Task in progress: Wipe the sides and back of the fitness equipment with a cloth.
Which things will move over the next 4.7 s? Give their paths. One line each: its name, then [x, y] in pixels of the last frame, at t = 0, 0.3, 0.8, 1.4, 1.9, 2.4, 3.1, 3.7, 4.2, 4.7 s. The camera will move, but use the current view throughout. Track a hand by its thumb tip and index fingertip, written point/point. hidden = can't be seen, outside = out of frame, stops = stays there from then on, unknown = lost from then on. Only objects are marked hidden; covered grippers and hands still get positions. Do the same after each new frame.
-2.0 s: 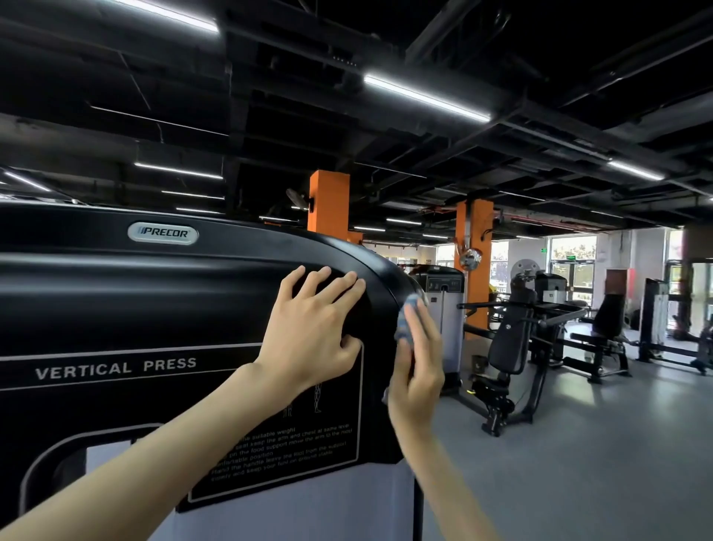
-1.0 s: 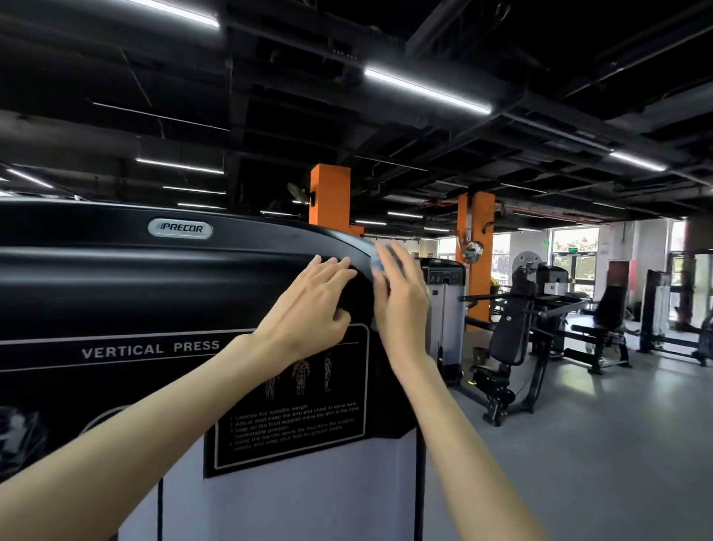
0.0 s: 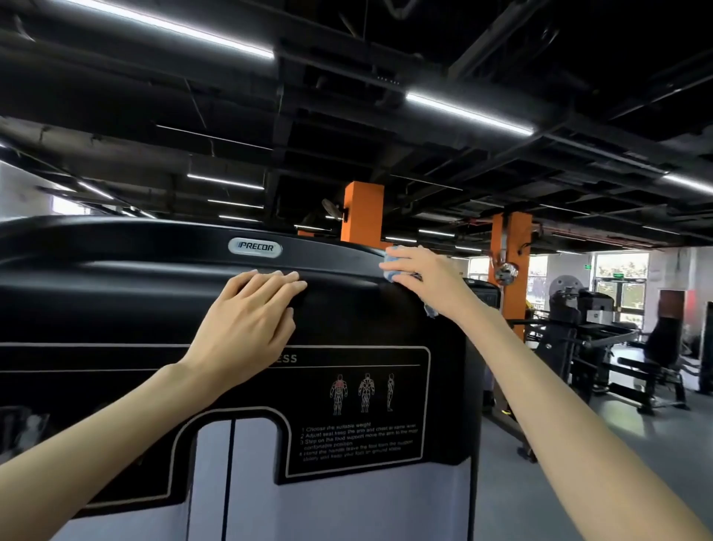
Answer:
blue patterned cleaning cloth: [392, 268] [409, 277] [394, 282] [331, 290] [288, 312] [387, 331] [378, 372] [428, 389] [389, 295] [302, 290]
left hand: [287, 309]/[295, 289] [286, 310]/[294, 289] [276, 310]/[291, 285] [218, 302]/[220, 274] [220, 299]/[219, 274] [221, 297]/[218, 274] [223, 298]/[218, 273] [223, 298]/[216, 273] [222, 301]/[217, 274] [204, 309]/[214, 275]
right hand: [396, 274]/[383, 263] [414, 291]/[401, 275] [399, 286]/[390, 275] [335, 309]/[333, 280] [265, 338]/[276, 300] [369, 346]/[377, 329] [365, 391]/[386, 363] [427, 407]/[440, 375] [396, 305]/[392, 281] [317, 297]/[309, 273]

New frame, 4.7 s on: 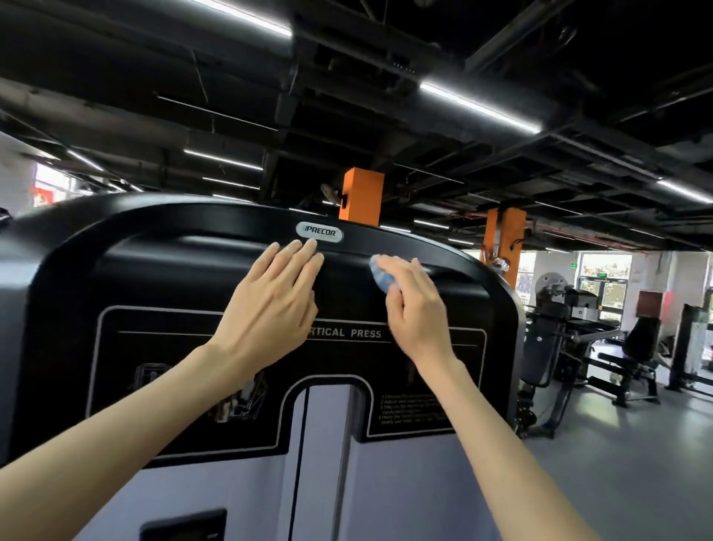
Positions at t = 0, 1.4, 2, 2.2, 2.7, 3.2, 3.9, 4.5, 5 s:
blue patterned cleaning cloth: [382, 273] [113, 291] [95, 257] [55, 235] [75, 253] [150, 348] [251, 316] [173, 308] [404, 348]
left hand: [308, 286]/[307, 256] outside/[21, 246] outside/[35, 246] outside/[35, 243] outside/[33, 245] [17, 345]/[32, 268] [21, 347]/[29, 267] stops
right hand: [399, 281]/[386, 259] [131, 326]/[101, 285] [87, 293]/[88, 242] [66, 259]/[77, 213] [90, 288]/[84, 239] [183, 384]/[150, 339] [260, 348]/[254, 308] [165, 343]/[163, 298] [397, 364]/[415, 336]

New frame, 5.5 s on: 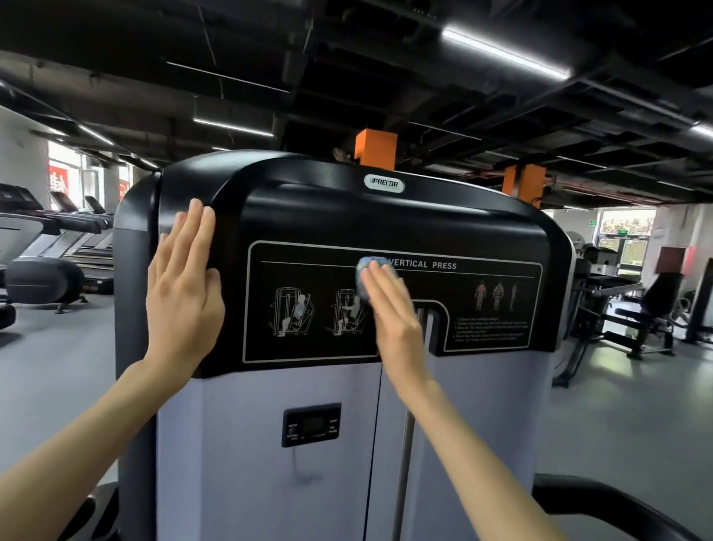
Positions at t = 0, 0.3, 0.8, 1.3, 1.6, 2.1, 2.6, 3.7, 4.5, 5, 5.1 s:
blue patterned cleaning cloth: [372, 277] [343, 246] [264, 336] [243, 298] [215, 202] [162, 311] [161, 273] [161, 204] [171, 234] [169, 251] [173, 250]
left hand: [206, 271]/[206, 208] [208, 269]/[206, 208] [206, 270]/[208, 209] [191, 276]/[199, 213] [148, 296]/[171, 229] [86, 297]/[118, 242] [90, 289]/[115, 246] [122, 291]/[140, 252] [131, 300]/[138, 248] [138, 293]/[136, 244] [138, 289]/[136, 245]
right hand: [377, 308]/[375, 268] [343, 271]/[344, 234] [288, 351]/[254, 341] [259, 322]/[233, 300] [234, 217]/[216, 180] [174, 335]/[161, 337] [166, 308]/[151, 295] [164, 207]/[162, 194] [174, 259]/[161, 239] [172, 278]/[152, 253] [175, 282]/[153, 257]

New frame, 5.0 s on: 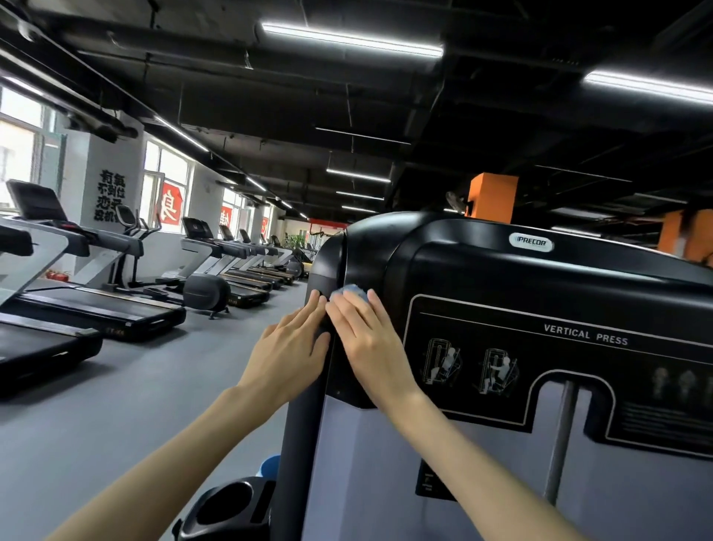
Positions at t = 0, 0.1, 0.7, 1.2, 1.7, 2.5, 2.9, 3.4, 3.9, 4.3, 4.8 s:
blue patterned cleaning cloth: [351, 297] [353, 296] [440, 255] [410, 249] [415, 278] [679, 306] [572, 318] [701, 349] outside [640, 426] [663, 443]
left hand: [326, 328]/[327, 288] [328, 326]/[326, 289] [365, 315]/[364, 270] [381, 305]/[375, 269] [388, 304]/[371, 267] [517, 324]/[510, 289] [537, 325]/[531, 293] [535, 319]/[529, 296] stops
right hand: [352, 320]/[338, 297] [352, 323]/[338, 300] [446, 266]/[448, 243] [412, 254]/[415, 234] [409, 299]/[406, 271] [676, 315]/[686, 289] [576, 342]/[587, 308] [691, 366]/outside outside [643, 467]/[652, 417] [657, 459]/[656, 439]

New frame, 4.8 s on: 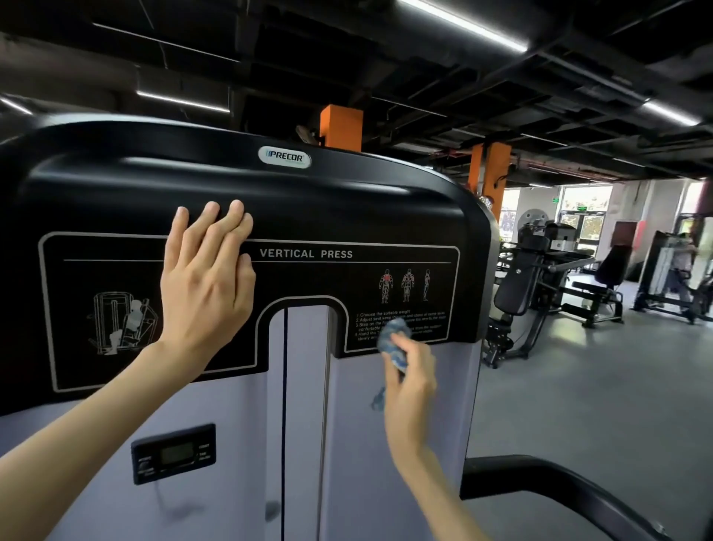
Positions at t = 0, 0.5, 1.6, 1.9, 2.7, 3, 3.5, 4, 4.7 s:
blue patterned cleaning cloth: [393, 341] [355, 274] [233, 251] [313, 229] [135, 261] [75, 255] [39, 283] [17, 300] [262, 241]
left hand: [237, 247]/[238, 215] [233, 256]/[240, 215] [138, 265]/[147, 207] [112, 269]/[127, 210] outside outside outside outside [31, 317]/outside
right hand: [389, 357]/[388, 340] [348, 303]/[353, 271] [230, 277]/[235, 235] [303, 247]/[320, 213] [158, 275]/[127, 241] [108, 274]/[63, 241] [90, 299]/[36, 272] [58, 320]/[14, 289] [270, 257]/[267, 228]

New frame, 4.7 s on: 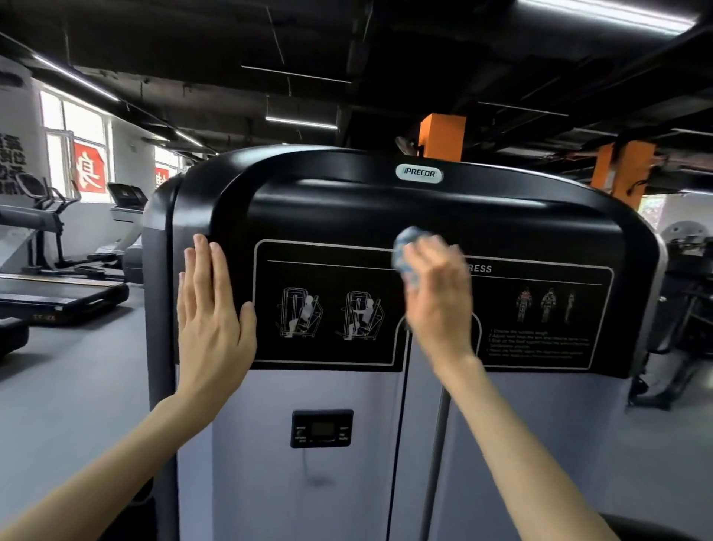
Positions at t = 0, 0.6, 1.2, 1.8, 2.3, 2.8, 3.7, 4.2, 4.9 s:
blue patterned cleaning cloth: [409, 252] [327, 206] [200, 201] [173, 189] [174, 173] [160, 182] [194, 181] [197, 232] [197, 228]
left hand: [243, 302]/[214, 244] [235, 295]/[212, 240] [145, 252]/[157, 219] [138, 263]/[164, 228] [150, 256]/[168, 221] [142, 257]/[173, 232] [209, 214]/[218, 183] [224, 225]/[228, 194] [223, 227]/[225, 192]
right hand: [413, 267]/[416, 242] [323, 223]/[330, 192] [196, 212]/[193, 192] [163, 189]/[177, 177] [163, 167]/[176, 161] [152, 177]/[169, 162] [190, 185]/[204, 174] [193, 239]/[205, 241] [191, 238]/[203, 219]

